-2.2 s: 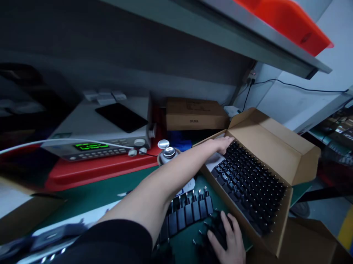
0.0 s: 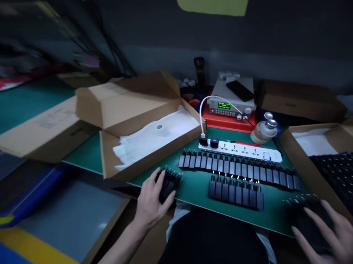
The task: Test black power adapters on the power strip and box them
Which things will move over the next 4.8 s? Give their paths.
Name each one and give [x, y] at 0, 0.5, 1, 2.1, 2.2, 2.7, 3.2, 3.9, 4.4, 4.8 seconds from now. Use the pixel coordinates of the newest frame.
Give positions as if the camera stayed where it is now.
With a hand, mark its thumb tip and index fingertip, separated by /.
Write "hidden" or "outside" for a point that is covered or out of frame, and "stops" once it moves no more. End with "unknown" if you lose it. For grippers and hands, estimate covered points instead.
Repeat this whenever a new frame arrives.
white test cable: [208, 98] [208, 98] [208, 98] [208, 98] [208, 98] [208, 98] [208, 98] [203, 101] [217, 97] [214, 98]
bunch of black adapters: [168, 183] [176, 186] [186, 190] hidden hidden hidden hidden hidden hidden hidden
pair of black adapters: [209, 142] [209, 142] [209, 142] [209, 142] [209, 142] [209, 142] [209, 142] [202, 140] [205, 140] [206, 140]
pair of black adapters: hidden hidden hidden [226, 143] [234, 142] [233, 144] [233, 146] hidden hidden hidden
pair of black adapters: hidden hidden hidden [266, 150] [256, 146] [253, 147] [252, 148] [250, 142] stops

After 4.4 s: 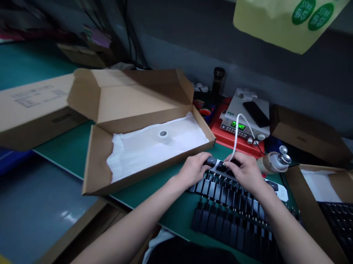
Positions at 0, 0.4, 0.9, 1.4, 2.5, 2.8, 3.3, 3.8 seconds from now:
white test cable: [238, 121] [234, 121] [232, 122] [237, 125] [233, 123] [228, 126] [228, 125] [257, 125]
pair of black adapters: [212, 161] [213, 161] [215, 168] [221, 169] [221, 170] [219, 172] [218, 172] [228, 168]
left hand: [207, 165]/[212, 160] [208, 166]/[212, 160] [212, 172]/[215, 167] [220, 179]/[225, 164] [219, 179]/[225, 164] [218, 179]/[222, 170] [217, 178]/[222, 168] [220, 178]/[226, 163]
right hand: [226, 161]/[226, 162] [225, 163]/[226, 166] [224, 164]/[224, 167] [230, 160]/[230, 164] [224, 163]/[226, 166] [223, 164]/[224, 168] [222, 164]/[223, 168] [243, 159]/[243, 161]

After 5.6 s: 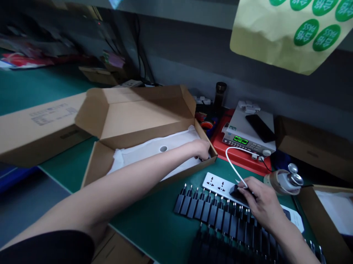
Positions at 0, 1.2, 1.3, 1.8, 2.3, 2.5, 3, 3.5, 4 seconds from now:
white test cable: [227, 154] [237, 160] [233, 164] [231, 166] [254, 155] [253, 155] [254, 155] [261, 162] [263, 162]
pair of black adapters: [183, 204] [183, 204] [183, 204] [187, 205] [181, 206] [175, 206] [227, 187] [221, 186] [221, 186]
right hand: [242, 188]/[239, 190] [260, 199]/[256, 199] [257, 201]/[252, 199] [259, 201]/[252, 201] [253, 199]/[258, 204] [256, 201]/[256, 204] [259, 199]/[257, 201] [273, 205]/[274, 210] [273, 207]/[274, 211]

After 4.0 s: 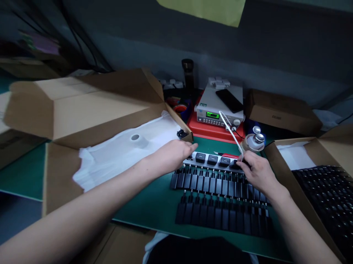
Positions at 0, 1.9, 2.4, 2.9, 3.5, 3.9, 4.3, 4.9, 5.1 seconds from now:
white test cable: [229, 128] hidden hidden [250, 134] [248, 130] [245, 134] stops
pair of black adapters: [219, 161] [171, 123] [178, 126] stops
pair of black adapters: [177, 180] [177, 180] [177, 180] [177, 180] [178, 180] [182, 172] [229, 160] [223, 162] [221, 160]
left hand: [178, 156]/[198, 146] [171, 131]/[172, 119] [174, 135]/[180, 128] [165, 133]/[171, 118] [182, 187]/[181, 171] [178, 179]/[182, 167] [220, 165]/[232, 164] [220, 165]/[229, 160] [207, 157]/[219, 157]

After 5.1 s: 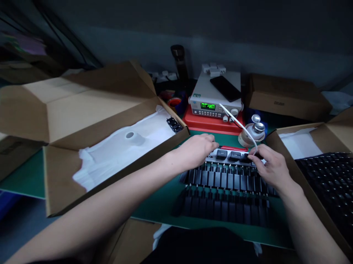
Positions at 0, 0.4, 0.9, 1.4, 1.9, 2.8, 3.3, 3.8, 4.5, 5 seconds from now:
white test cable: [241, 125] [240, 125] [242, 123] [242, 121] [239, 128] [189, 101] [182, 108] [182, 109] [178, 100] [182, 101]
pair of black adapters: [240, 156] [240, 156] [244, 157] [249, 160] [249, 161] [226, 187] [152, 111] [161, 107] stops
left hand: [203, 150]/[216, 150] [197, 156]/[215, 146] [232, 161]/[236, 155] [245, 168]/[246, 156] [244, 167]/[245, 158] [218, 204]/[226, 178] [148, 121]/[143, 107] [163, 111]/[156, 102] [158, 107]/[154, 101] [181, 145]/[184, 150]
right hand: [251, 155]/[251, 156] [250, 155]/[251, 157] [251, 156]/[251, 157] [251, 157]/[251, 155] [251, 157]/[249, 155] [179, 141]/[182, 142] [178, 145]/[180, 148] [179, 147]/[180, 150] [184, 154]/[182, 143] unknown

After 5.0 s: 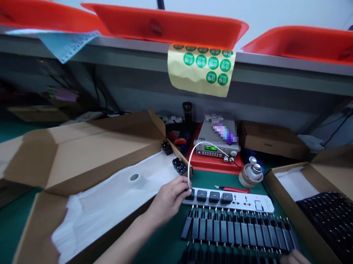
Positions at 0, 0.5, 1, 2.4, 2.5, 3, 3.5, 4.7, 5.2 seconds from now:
white test cable: [194, 148] [193, 148] [198, 147] [197, 147] [197, 147] [197, 147] [225, 158] [208, 153] [207, 152]
pair of black adapters: [196, 195] [196, 195] [196, 195] [196, 194] [194, 194] [198, 197] [201, 197] [173, 156] [171, 157]
pair of black adapters: [291, 239] [291, 239] [269, 219] [258, 197] [258, 198] [240, 197] hidden [247, 199] [247, 199]
left hand: [189, 190]/[191, 195] [200, 189]/[202, 191] [200, 194]/[204, 195] [198, 196]/[200, 188] [193, 198]/[196, 187] [194, 207]/[201, 186] [200, 209]/[203, 192] [170, 164]/[175, 155] [164, 169]/[170, 154]

